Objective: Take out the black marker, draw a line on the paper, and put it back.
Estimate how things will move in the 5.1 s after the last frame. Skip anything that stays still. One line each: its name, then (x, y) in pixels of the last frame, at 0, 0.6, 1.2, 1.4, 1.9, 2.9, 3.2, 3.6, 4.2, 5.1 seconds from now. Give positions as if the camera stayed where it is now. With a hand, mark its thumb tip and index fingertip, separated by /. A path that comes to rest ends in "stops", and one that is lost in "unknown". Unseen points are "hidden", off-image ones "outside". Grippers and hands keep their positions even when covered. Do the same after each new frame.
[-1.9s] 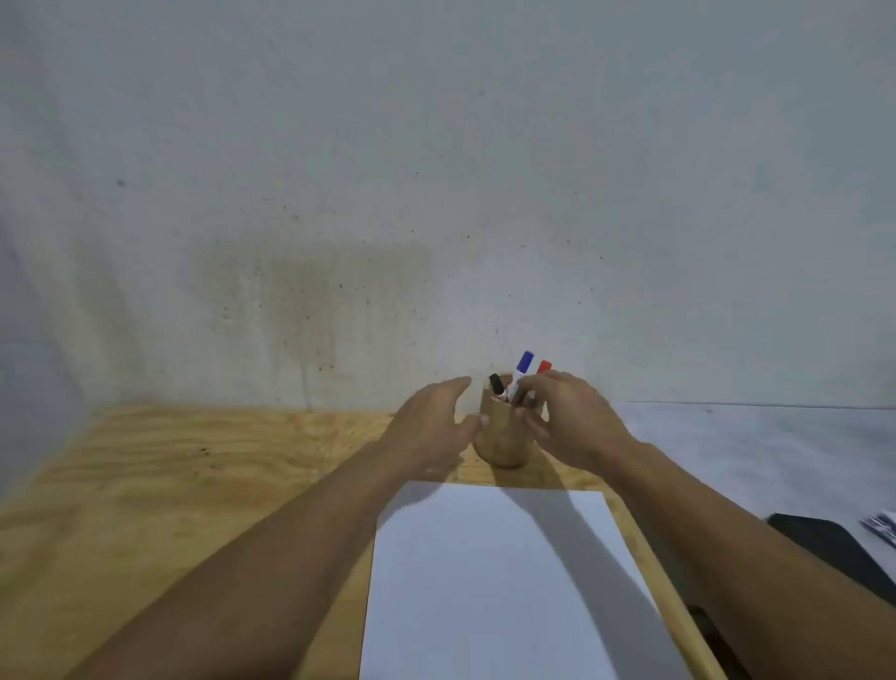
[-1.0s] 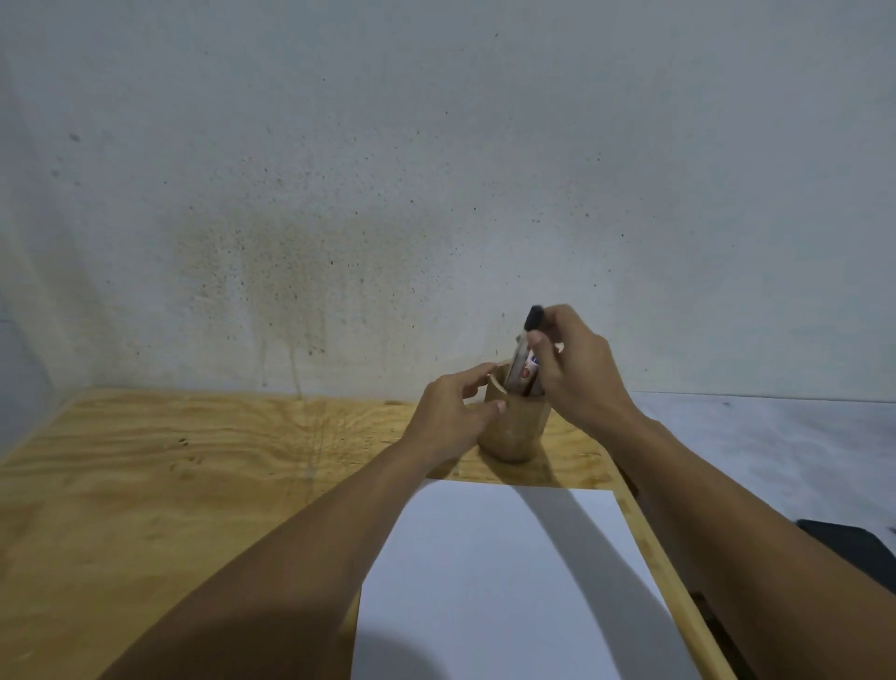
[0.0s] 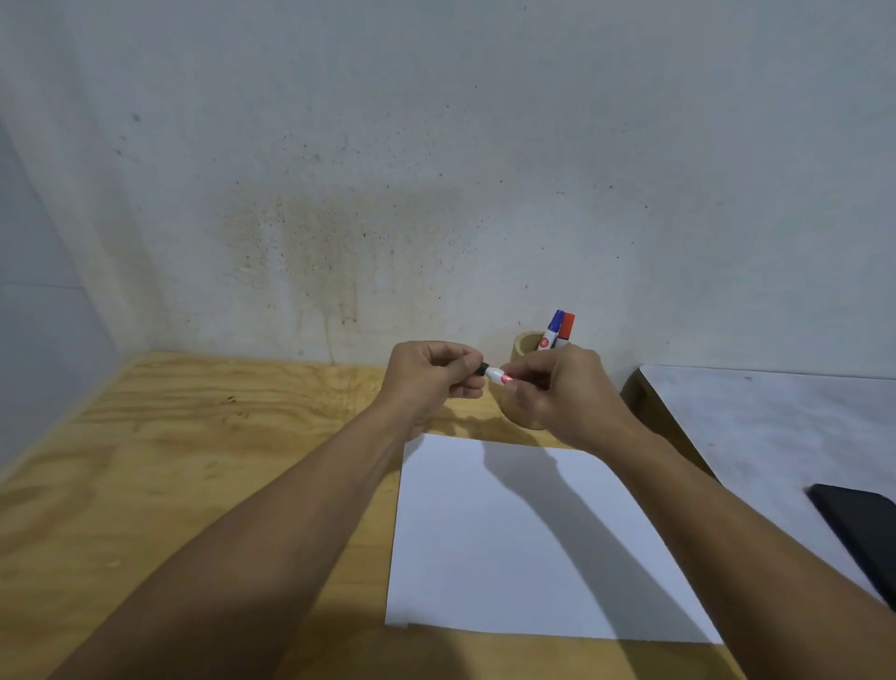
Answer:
black marker: (510, 381) (514, 403) (462, 396) (462, 407) (460, 411) (476, 403) (476, 402) (481, 378) (528, 364) (569, 352)
black marker cap: (479, 369) (425, 390) (375, 410) (375, 410) (375, 410) (375, 410) (381, 403) (409, 391) (464, 380) hidden
left hand: (475, 361)/(478, 362) (388, 407)/(386, 393) (416, 472)/(407, 447) (415, 472)/(407, 445) (412, 471)/(405, 445) (405, 453)/(394, 433) (388, 413)/(388, 397) (403, 397)/(407, 389) (462, 384)/(462, 379) (514, 380)/(532, 349)
right hand: (507, 383)/(499, 377) (482, 398)/(475, 369) (421, 427)/(429, 425) (419, 430)/(428, 429) (418, 431)/(427, 428) (430, 415)/(440, 418) (434, 412)/(439, 404) (450, 378)/(453, 378) (490, 363)/(488, 375) (565, 341)/(574, 333)

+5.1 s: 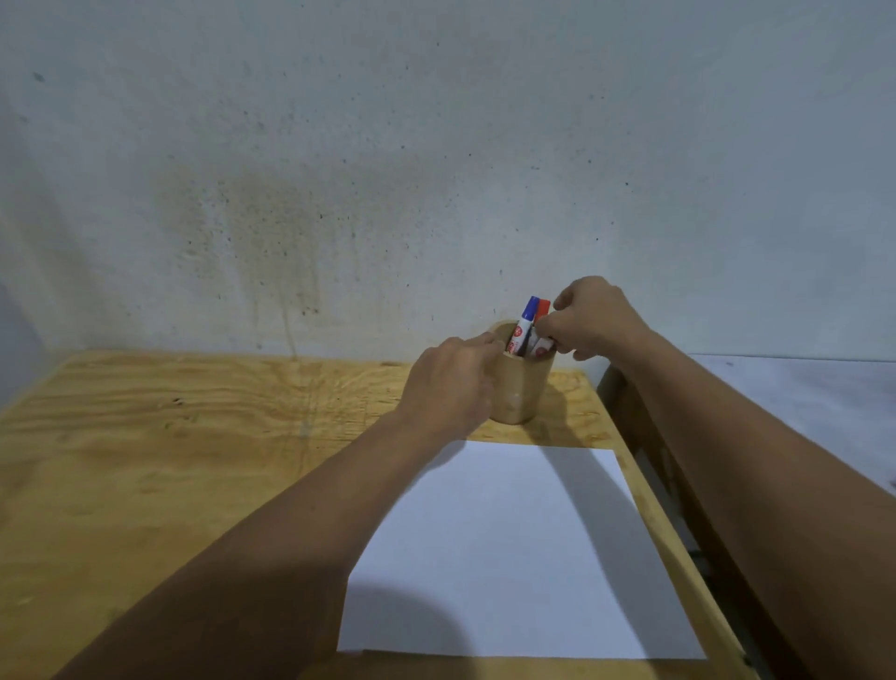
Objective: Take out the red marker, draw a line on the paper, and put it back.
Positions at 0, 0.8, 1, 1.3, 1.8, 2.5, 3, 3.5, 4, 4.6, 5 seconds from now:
red marker: (536, 329) (599, 252) (529, 337) (486, 388) (473, 411) (450, 387) (438, 413) (432, 415) stops
red marker cap: (542, 310) (584, 188) (494, 311) (434, 353) (353, 391) (347, 397) stops
left hand: (487, 374)/(505, 340) (512, 373)/(502, 334) (471, 335)/(463, 316) (427, 352)/(433, 338) (353, 389)/(357, 383) (378, 467)/(371, 430) (376, 471)/(373, 430) (376, 467)/(371, 429) (375, 471)/(372, 436) (374, 472)/(371, 446) (375, 471)/(372, 446)
right hand: (542, 331)/(551, 321) (594, 209)/(585, 191) (514, 323)/(516, 312) (469, 367)/(480, 362) (470, 374)/(439, 367) (407, 404)/(409, 410) (394, 433)/(403, 431) (385, 431)/(399, 433) stops

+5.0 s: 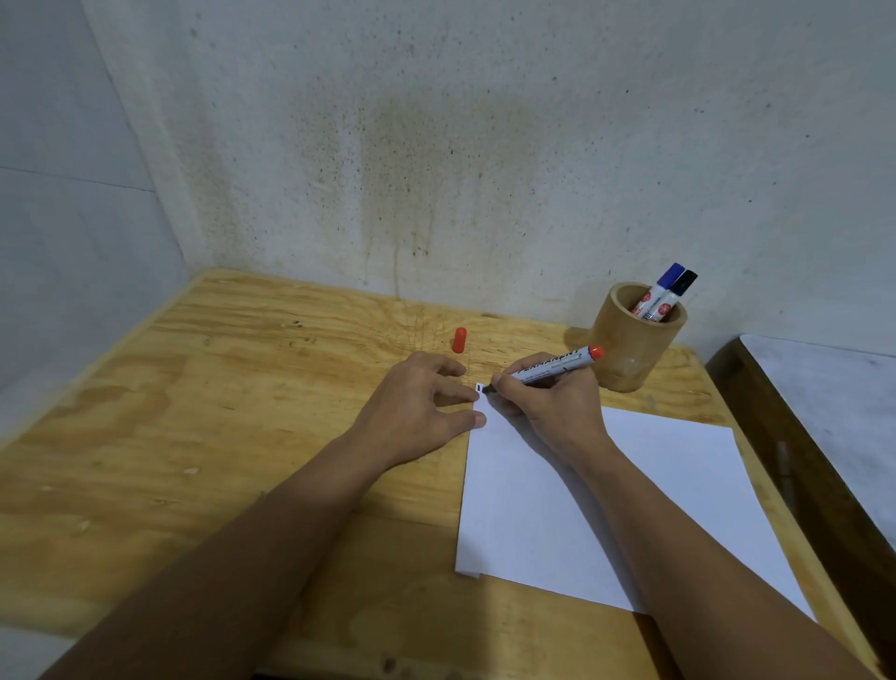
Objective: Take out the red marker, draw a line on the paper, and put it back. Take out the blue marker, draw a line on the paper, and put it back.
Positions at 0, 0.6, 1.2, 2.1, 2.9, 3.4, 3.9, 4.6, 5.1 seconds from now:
black marker: (666, 304) (666, 304) (666, 304) (666, 304) (666, 304) (676, 293) (696, 239) (677, 274) (665, 296)
red marker: (547, 369) (569, 362) (586, 337) (724, 288) (696, 296) (678, 302) stops
blue marker: (654, 294) (654, 294) (654, 294) (654, 294) (654, 294) (654, 294) (655, 295) (657, 296) (669, 252)
black marker cap: (683, 282) (683, 282) (683, 282) (683, 282) (685, 279) (686, 277) (745, 172) (704, 238) (680, 278)
red marker cap: (459, 339) (460, 333) (478, 320) (633, 302) (728, 262) (709, 274) (690, 285) stops
blue marker cap: (671, 275) (671, 275) (671, 275) (671, 275) (671, 275) (671, 275) hidden hidden (710, 198)
left hand: (485, 413)/(480, 390) (472, 341)/(463, 308) (474, 327)/(480, 313) (620, 308)/(620, 303) (592, 340)/(631, 300) (568, 335)/(628, 304) (548, 325)/(622, 305) (554, 330)/(630, 305) (565, 333)/(628, 293)
right hand: (498, 380)/(507, 383) (520, 367)/(530, 356) (538, 335)/(550, 330) (670, 279)/(646, 296) (690, 275)/(701, 277) (670, 297)/(677, 295) (734, 176)/(735, 172) (676, 275)/(659, 268) (702, 203)/(704, 184)

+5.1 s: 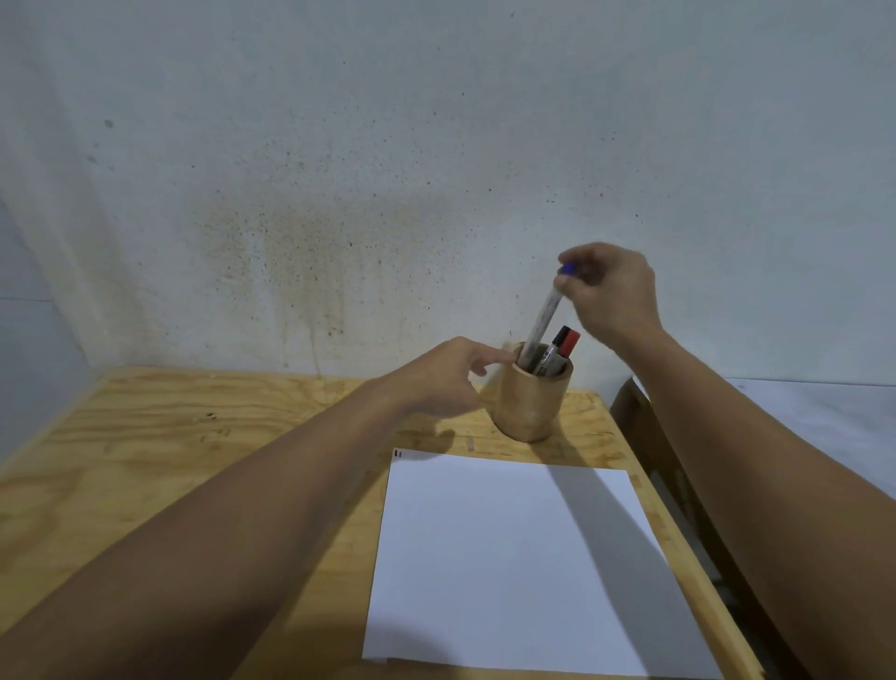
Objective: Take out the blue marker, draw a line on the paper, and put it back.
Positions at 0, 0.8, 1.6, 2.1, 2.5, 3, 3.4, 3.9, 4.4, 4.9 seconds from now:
blue marker: (546, 315) (407, 352) (467, 374) (489, 391) (467, 414) (455, 429) (455, 431) (455, 432) (472, 423) (486, 380)
blue marker cap: (567, 271) (443, 403) (413, 404) (359, 431) (357, 438) (357, 438) (357, 438) (357, 438) (357, 438) (401, 399)
left hand: (465, 397)/(517, 355) (411, 356)/(418, 355) (403, 405)/(408, 411) (361, 444)/(370, 440) (383, 448)/(380, 428) (404, 498)/(394, 467) (404, 494)/(396, 460) (406, 496)/(395, 461) (374, 443)/(370, 409) (394, 406)/(396, 396)
right hand: (561, 275)/(562, 259) (454, 358)/(459, 362) (431, 381)/(429, 390) (451, 399)/(452, 406) (418, 430)/(436, 431) (418, 456)/(422, 448) (419, 456)/(423, 450) (413, 460)/(420, 452) (427, 435)/(438, 422) (452, 380)/(457, 382)

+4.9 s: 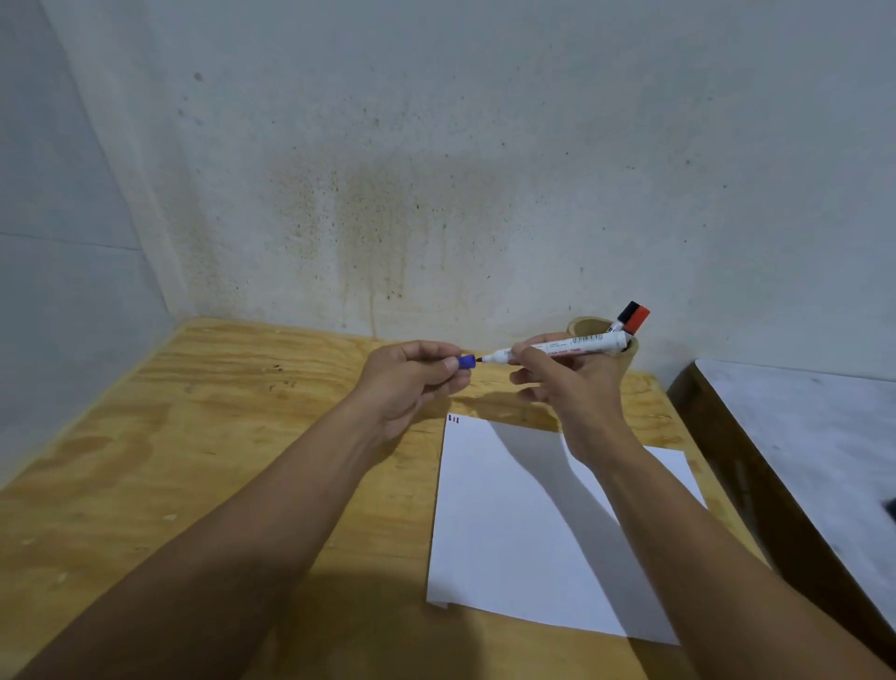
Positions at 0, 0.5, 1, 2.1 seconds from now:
blue marker: (554, 348) (593, 342) (684, 246) (619, 334)
blue marker cap: (465, 362) (521, 354) (697, 311) (636, 318)
left hand: (456, 369)/(458, 359) (513, 361)/(514, 351) (572, 350)/(577, 323) (549, 372)/(584, 335)
right hand: (516, 347)/(520, 349) (555, 339)/(552, 350) (676, 255)/(671, 261) (642, 306)/(648, 309)

